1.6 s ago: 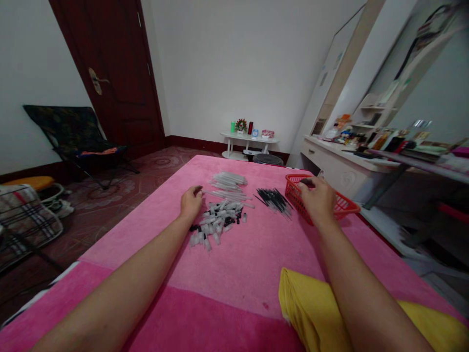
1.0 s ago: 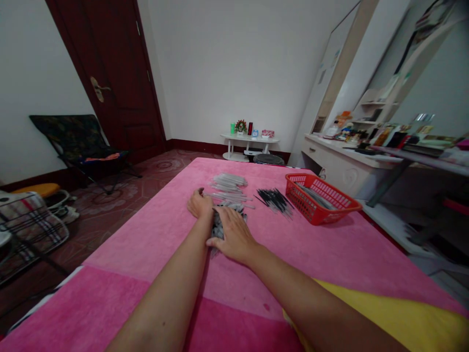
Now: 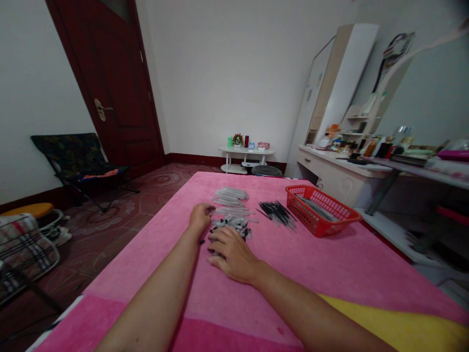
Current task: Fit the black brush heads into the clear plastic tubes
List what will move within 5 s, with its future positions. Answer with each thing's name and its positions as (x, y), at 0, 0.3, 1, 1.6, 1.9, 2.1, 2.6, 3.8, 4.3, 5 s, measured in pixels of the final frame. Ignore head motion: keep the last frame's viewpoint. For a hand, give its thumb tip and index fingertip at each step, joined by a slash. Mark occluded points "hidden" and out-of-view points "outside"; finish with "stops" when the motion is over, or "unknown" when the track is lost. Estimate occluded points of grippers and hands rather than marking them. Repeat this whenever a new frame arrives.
clear plastic tube: hidden hidden (219, 205) (225, 207) (228, 207) (231, 209) (203, 194) (230, 209) stops
thin black refill stick: hidden hidden (266, 212) (249, 212) (245, 211) (242, 211) hidden hidden hidden hidden
small black tip: hidden hidden hidden hidden hidden hidden (243, 219) (249, 210) stops
left hand: (210, 213)/(215, 209) (211, 212)/(215, 210) (212, 211)/(217, 207) (215, 212)/(223, 208) (218, 213)/(227, 210) (223, 214)/(230, 211) (207, 200)/(205, 196) (223, 213)/(229, 210) (225, 214)/(232, 211) (227, 215)/(233, 212)
right hand: (209, 258)/(207, 249) (254, 214)/(253, 210) (272, 214)/(271, 213) (255, 214)/(252, 214) (253, 213)/(249, 214) (248, 214)/(245, 211) (243, 223)/(243, 221) (248, 210)/(249, 209) (248, 214)/(246, 211) (248, 214)/(245, 212)

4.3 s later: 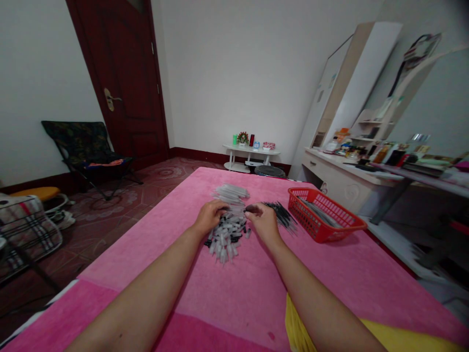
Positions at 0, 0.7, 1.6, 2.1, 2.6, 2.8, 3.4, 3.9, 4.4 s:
clear plastic tube: (232, 208) (232, 209) (233, 209) (234, 209) (233, 209) (233, 209) (214, 192) (213, 194) (217, 197)
small black tip: (246, 209) (245, 210) (247, 211) (246, 211) (232, 199) (226, 194) (210, 181) (203, 183) (205, 189)
clear plastic cap: hidden hidden hidden hidden hidden hidden (246, 231) (247, 210) (246, 208)
left hand: (224, 211)/(231, 208) (226, 212)/(232, 210) (226, 213)/(233, 210) (227, 213)/(232, 210) (227, 213)/(233, 211) (227, 213)/(233, 212) (218, 198)/(214, 192) (220, 195)/(204, 182) (228, 195)/(222, 193)
right hand: (247, 213)/(246, 210) (247, 213)/(244, 211) (246, 212)/(247, 215) (245, 211)/(247, 216) (247, 211)/(247, 219) (245, 213)/(247, 218) (250, 237)/(245, 235) (246, 213)/(245, 211) (247, 208)/(250, 206)

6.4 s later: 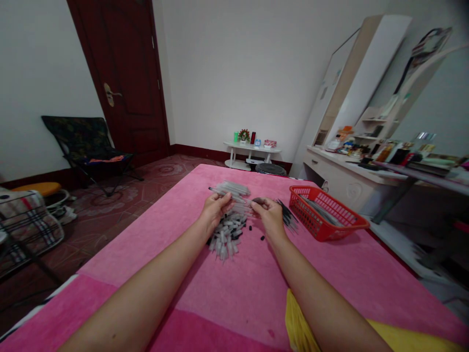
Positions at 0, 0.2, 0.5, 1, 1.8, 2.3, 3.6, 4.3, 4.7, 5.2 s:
clear plastic tube: (222, 196) (223, 196) (225, 198) (232, 202) (301, 190) (321, 192) hidden hidden hidden hidden
left hand: (233, 193)/(229, 195) (233, 194)/(230, 195) (236, 195)/(233, 197) (241, 200)/(234, 198) (224, 195)/(222, 194) (221, 208)/(226, 206) (231, 209)/(239, 204) (225, 206)/(230, 201) (223, 206)/(229, 201) (225, 209)/(232, 204)
right hand: (251, 202)/(253, 202) (250, 203)/(252, 202) (250, 204)/(250, 203) (252, 205)/(254, 206) (299, 191)/(299, 191) (305, 193)/(303, 190) (255, 211)/(254, 208) (270, 212)/(270, 211) (265, 212)/(263, 211) (265, 210)/(261, 209)

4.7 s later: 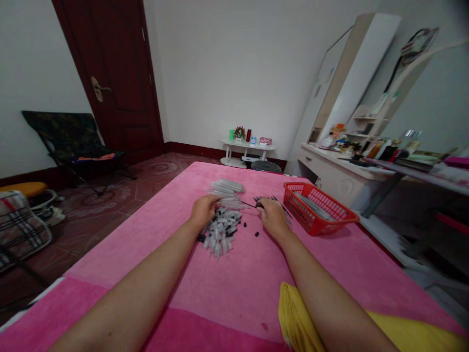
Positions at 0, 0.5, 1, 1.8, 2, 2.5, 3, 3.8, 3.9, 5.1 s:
clear plastic tube: (226, 200) (229, 202) (228, 203) (229, 204) (231, 205) (207, 188) (218, 200) (231, 204) stops
small black tip: (245, 224) (245, 224) (245, 224) (245, 224) (245, 224) (245, 224) (248, 215) (245, 206) stops
left hand: (218, 203)/(224, 198) (219, 206)/(227, 201) (218, 206)/(226, 202) (219, 206)/(227, 201) (221, 208)/(230, 204) (211, 192)/(213, 189) (219, 201)/(224, 197) (225, 207)/(232, 203) stops
right hand: (259, 208)/(257, 207) (259, 206)/(256, 205) (257, 204)/(255, 204) (257, 206)/(254, 206) (253, 207)/(250, 208) (250, 210)/(251, 211) (250, 216)/(247, 214) (246, 208)/(243, 206) (246, 208)/(243, 206) (246, 205)/(247, 212)

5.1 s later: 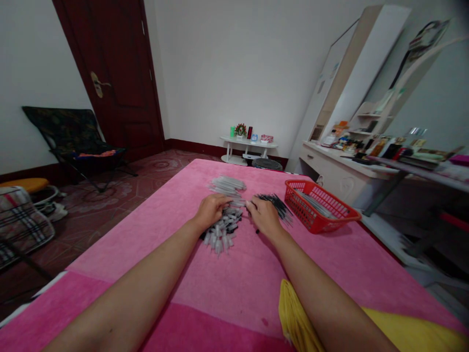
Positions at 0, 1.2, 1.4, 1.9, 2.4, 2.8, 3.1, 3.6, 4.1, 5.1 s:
clear plastic tube: (236, 201) (236, 202) (235, 202) (236, 202) (224, 193) (231, 196) (234, 200) (215, 188) (205, 183) (215, 188)
small black tip: (247, 203) hidden hidden hidden hidden (242, 198) (234, 191) (224, 180) (196, 174) (204, 178)
left hand: (227, 205)/(234, 201) (227, 206)/(235, 203) (227, 206)/(235, 202) (227, 206)/(235, 202) (220, 196)/(227, 191) (223, 200)/(232, 196) (226, 204)/(235, 201) (219, 192)/(221, 188) (217, 186)/(215, 185) (223, 188)/(222, 187)
right hand: (248, 203)/(249, 209) (246, 203)/(248, 213) (245, 203)/(248, 212) (246, 202)/(247, 216) (230, 237)/(230, 232) (244, 204)/(244, 196) (247, 203)/(246, 205) (231, 232)/(231, 227) unknown

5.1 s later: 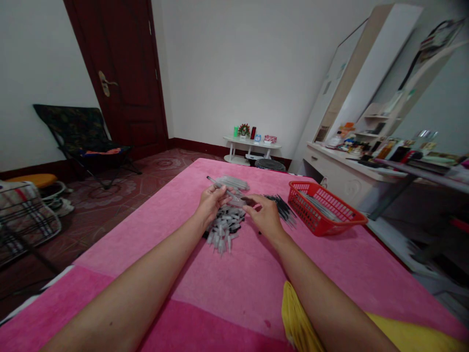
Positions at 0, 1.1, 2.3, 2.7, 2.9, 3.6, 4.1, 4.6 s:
clear plastic tube: (219, 188) (223, 189) (234, 196) (240, 199) (266, 185) hidden hidden hidden
small black tip: (208, 177) (210, 179) (215, 187) hidden hidden hidden hidden hidden
left hand: (227, 187)/(226, 186) (233, 189)/(230, 189) (242, 197)/(236, 194) (247, 198)/(242, 196) (237, 190)/(234, 189) (222, 203)/(228, 201) (222, 208)/(228, 206) (222, 205)/(224, 201)
right hand: (245, 207)/(241, 199) (246, 207)/(244, 204) (252, 204)/(250, 202) (249, 205)/(250, 205) (272, 192)/(274, 192) (291, 197)/(290, 196) (273, 215)/(278, 212) (285, 212)/(284, 210)

